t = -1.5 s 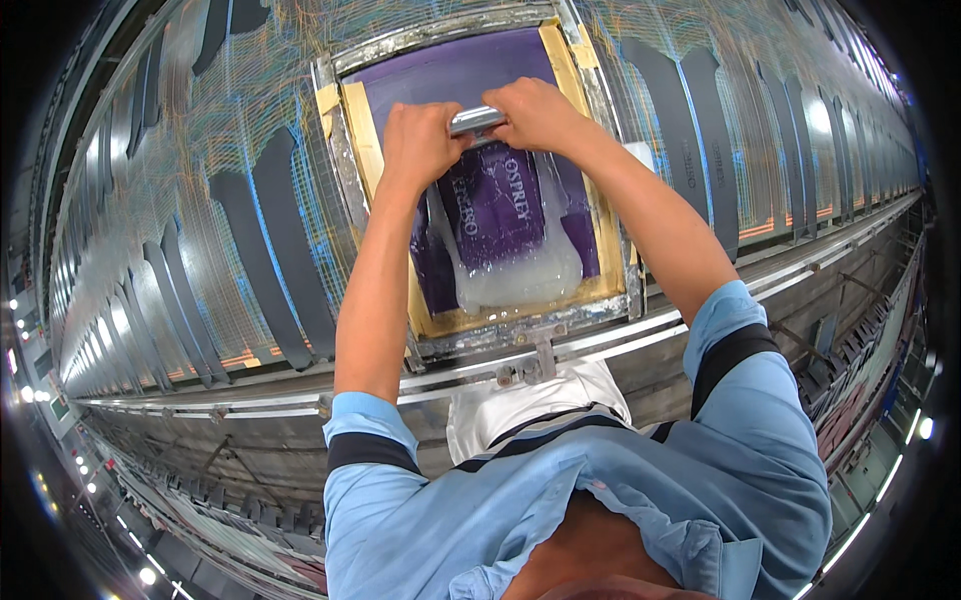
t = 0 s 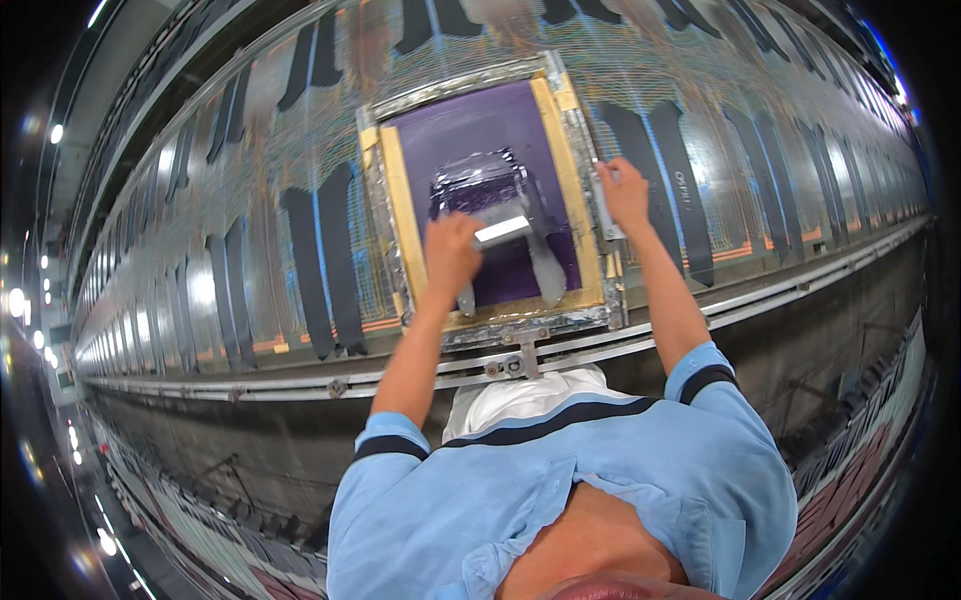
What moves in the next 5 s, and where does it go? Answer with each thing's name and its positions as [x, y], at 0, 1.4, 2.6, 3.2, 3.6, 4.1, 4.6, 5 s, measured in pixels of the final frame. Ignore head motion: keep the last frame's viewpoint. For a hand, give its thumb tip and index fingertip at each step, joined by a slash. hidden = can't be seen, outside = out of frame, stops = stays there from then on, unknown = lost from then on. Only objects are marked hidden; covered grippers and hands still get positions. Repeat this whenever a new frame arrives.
metal-handled squeegee: [493, 232] [321, 223] [335, 256] [334, 232] [329, 220] [340, 269] [327, 213] [341, 308]
purple screen printing frame: [486, 195] [331, 250] stops
left hand: [472, 246]/[480, 230] [322, 235]/[317, 228] [333, 267]/[326, 259] [325, 245]/[321, 236] [325, 230]/[320, 224] [333, 280]/[328, 267] [324, 225]/[317, 218] [336, 314]/[332, 300]
right hand: [598, 164]/[607, 171] [329, 219]/[342, 203] [356, 260]/[352, 248] [352, 240]/[353, 228] [345, 222]/[344, 212] [357, 276]/[355, 262] [345, 219]/[346, 209] [348, 303]/[352, 277]

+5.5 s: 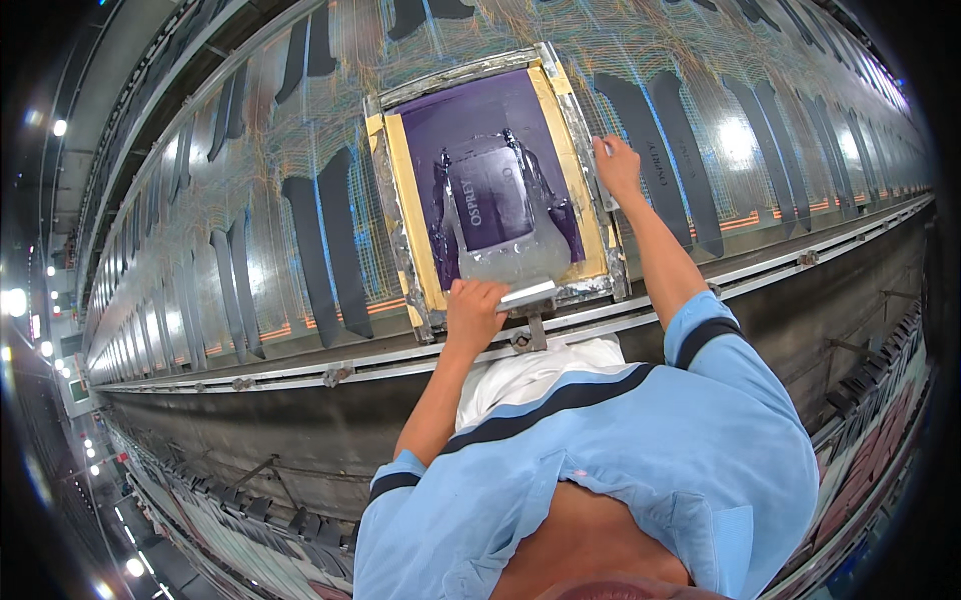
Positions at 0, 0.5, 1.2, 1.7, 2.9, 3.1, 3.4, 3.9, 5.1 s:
metal-handled squeegee: [515, 298] [479, 162] [507, 273] [506, 245] [477, 144] [477, 142] [508, 262] [472, 134] [502, 296]
purple screen printing frame: [493, 189] [486, 178] [476, 181] [489, 173] [479, 182] [479, 182] [479, 182] [479, 182] [481, 172]
left hand: [503, 309]/[506, 290] [464, 175]/[473, 159] [492, 289]/[498, 263] [495, 255]/[493, 245] [470, 159]/[463, 153] [470, 156]/[463, 149] [496, 269]/[495, 256] [465, 147]/[458, 141] [489, 309]/[493, 288]
right hand: [593, 137]/[601, 142] [593, 139]/[600, 147] [588, 133]/[591, 141] [597, 135]/[604, 142] [503, 150]/[500, 140] [501, 149]/[497, 138] [534, 259]/[530, 246] [493, 143]/[496, 131] [594, 133]/[604, 136]

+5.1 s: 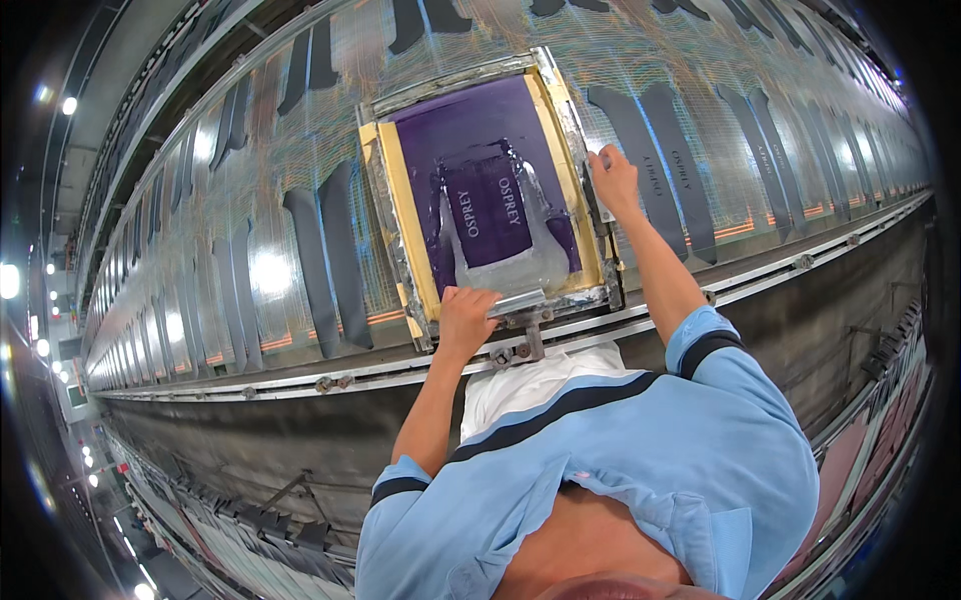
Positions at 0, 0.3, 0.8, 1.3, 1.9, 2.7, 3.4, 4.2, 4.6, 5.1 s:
metal-handled squeegee: [506, 306] [479, 191] [507, 289] [451, 285] [510, 265] [458, 218] [469, 263] [445, 173] [470, 267] [472, 314]
purple screen printing frame: [486, 192] [484, 190] [478, 193] [449, 203] [449, 213] [449, 208] [449, 208] [449, 208] [449, 208] [460, 206]
left hand: [495, 318]/[499, 299] [474, 205]/[473, 194] [493, 312]/[500, 294] [433, 300]/[437, 286] [499, 256]/[512, 257] [446, 229]/[446, 219] [454, 258]/[453, 249] [438, 184]/[430, 180] [457, 273]/[454, 265] [460, 326]/[462, 309]
right hand: [590, 155]/[599, 158] [590, 157]/[601, 163] [582, 135]/[592, 140] [547, 157]/[555, 159] [546, 175]/[555, 175] [480, 218]/[479, 208] [489, 250]/[486, 240] [464, 178]/[466, 170] [482, 267]/[485, 247] [553, 163]/[565, 161]

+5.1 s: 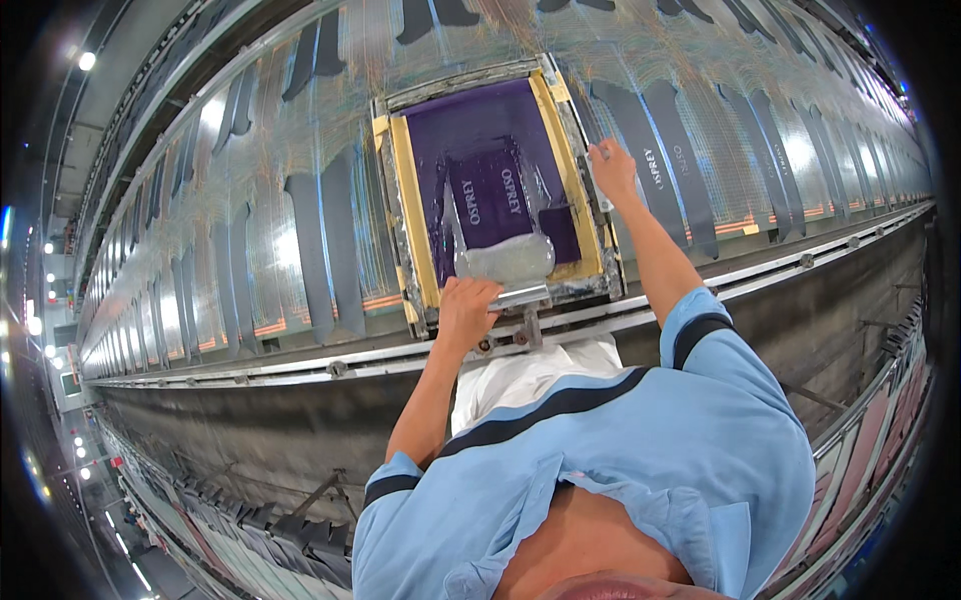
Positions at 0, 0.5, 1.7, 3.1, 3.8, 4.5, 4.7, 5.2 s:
metal-handled squeegee: [509, 298] [477, 163] [329, 293] [327, 203] [328, 199] [345, 287] [334, 295] [339, 287]
purple screen printing frame: [490, 189] [483, 179] [351, 227] [340, 234] [340, 234] [340, 234] [349, 232] [349, 221]
left hand: [494, 311]/[499, 293] [467, 181]/[470, 166] [331, 302]/[321, 303] [324, 217]/[320, 209] [323, 211]/[319, 203] [338, 294]/[333, 281] [329, 309]/[323, 294] [329, 301]/[327, 287]
right hand: [590, 146]/[600, 145] [591, 147]/[600, 150] [425, 179]/[439, 180] [347, 211]/[348, 204] [346, 204]/[349, 196] [352, 292]/[355, 270] [380, 195]/[396, 180] [423, 177]/[436, 185]

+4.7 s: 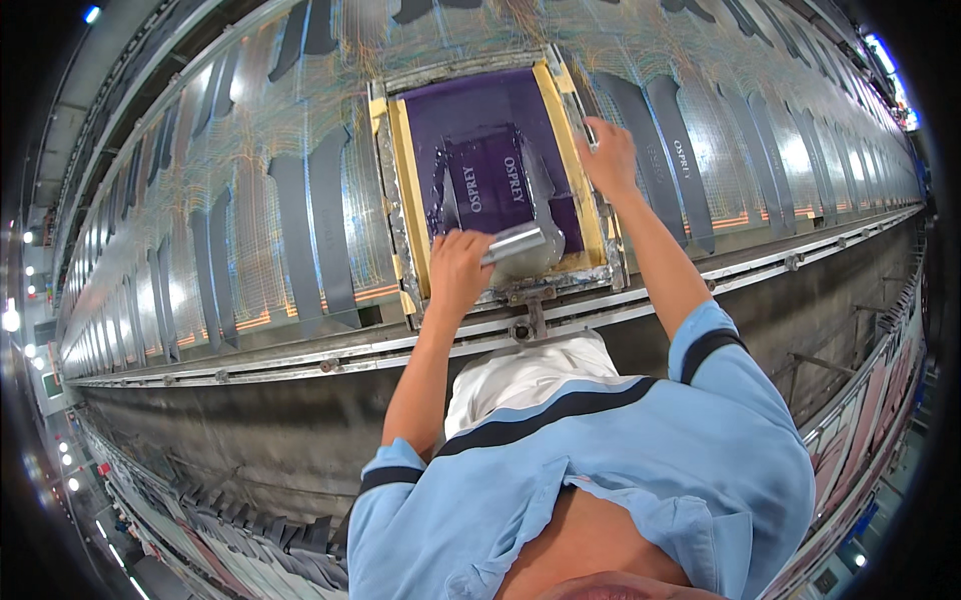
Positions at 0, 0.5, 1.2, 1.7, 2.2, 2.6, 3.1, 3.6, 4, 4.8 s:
metal-handled squeegee: [505, 246] [505, 237] [516, 257] [507, 251] [482, 158] [495, 197] [478, 132] [498, 180] [482, 133] [514, 272]
left hand: [491, 263]/[492, 244] [485, 254]/[492, 237] [498, 279]/[507, 256] [498, 262]/[497, 246] [473, 168]/[467, 156] [486, 202]/[483, 193] [475, 148]/[467, 137] [489, 192]/[483, 180] [478, 145]/[470, 133] [498, 281]/[501, 262]
right hand: [566, 143]/[579, 132] [599, 136]/[606, 146] [600, 127]/[607, 139] [593, 136]/[599, 147] [542, 133]/[549, 128] [519, 198]/[517, 186] [500, 144]/[500, 135] [519, 188]/[519, 176] [502, 140]/[505, 132] [593, 140]/[605, 142]

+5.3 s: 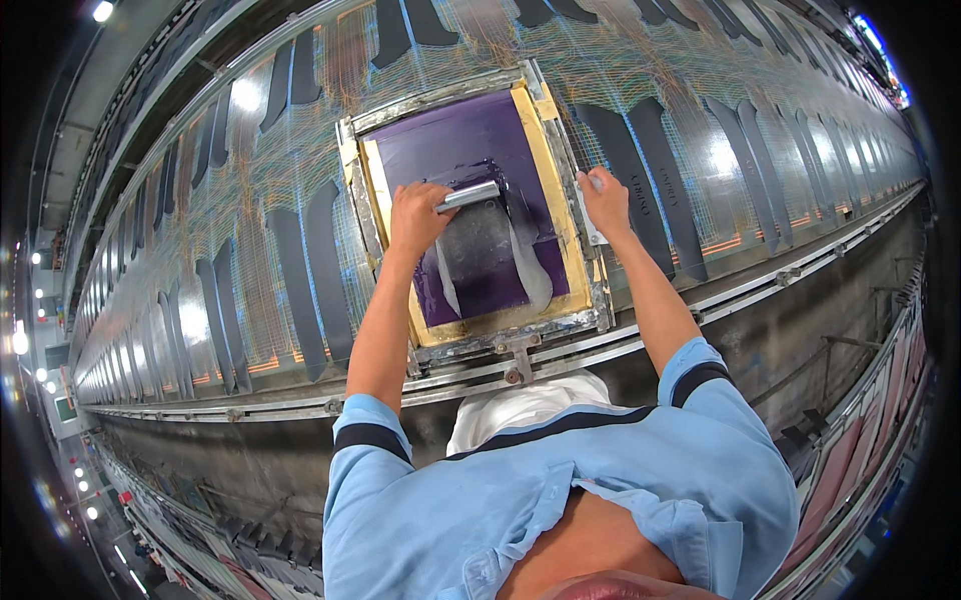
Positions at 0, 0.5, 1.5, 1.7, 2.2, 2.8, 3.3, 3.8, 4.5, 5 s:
metal-handled squeegee: [463, 196] [501, 310] [463, 193] [458, 176] [473, 221] [496, 291] [503, 332] [463, 182] [477, 218] [460, 170]
left hand: [450, 215]/[453, 198] [487, 329]/[492, 306] [456, 208]/[450, 198] [454, 193]/[448, 183] [467, 238]/[461, 223] [480, 303]/[479, 286] [482, 342]/[488, 323] [452, 197]/[450, 184] [466, 234]/[463, 217] [455, 186]/[450, 173]
right hand: [579, 173]/[589, 178] [578, 165]/[588, 171] [499, 172]/[505, 157] [479, 188]/[480, 175] [500, 228]/[496, 216] [513, 296]/[507, 274] [585, 179]/[590, 169] [484, 185]/[489, 171] [503, 223]/[501, 210] [485, 181]/[484, 170]

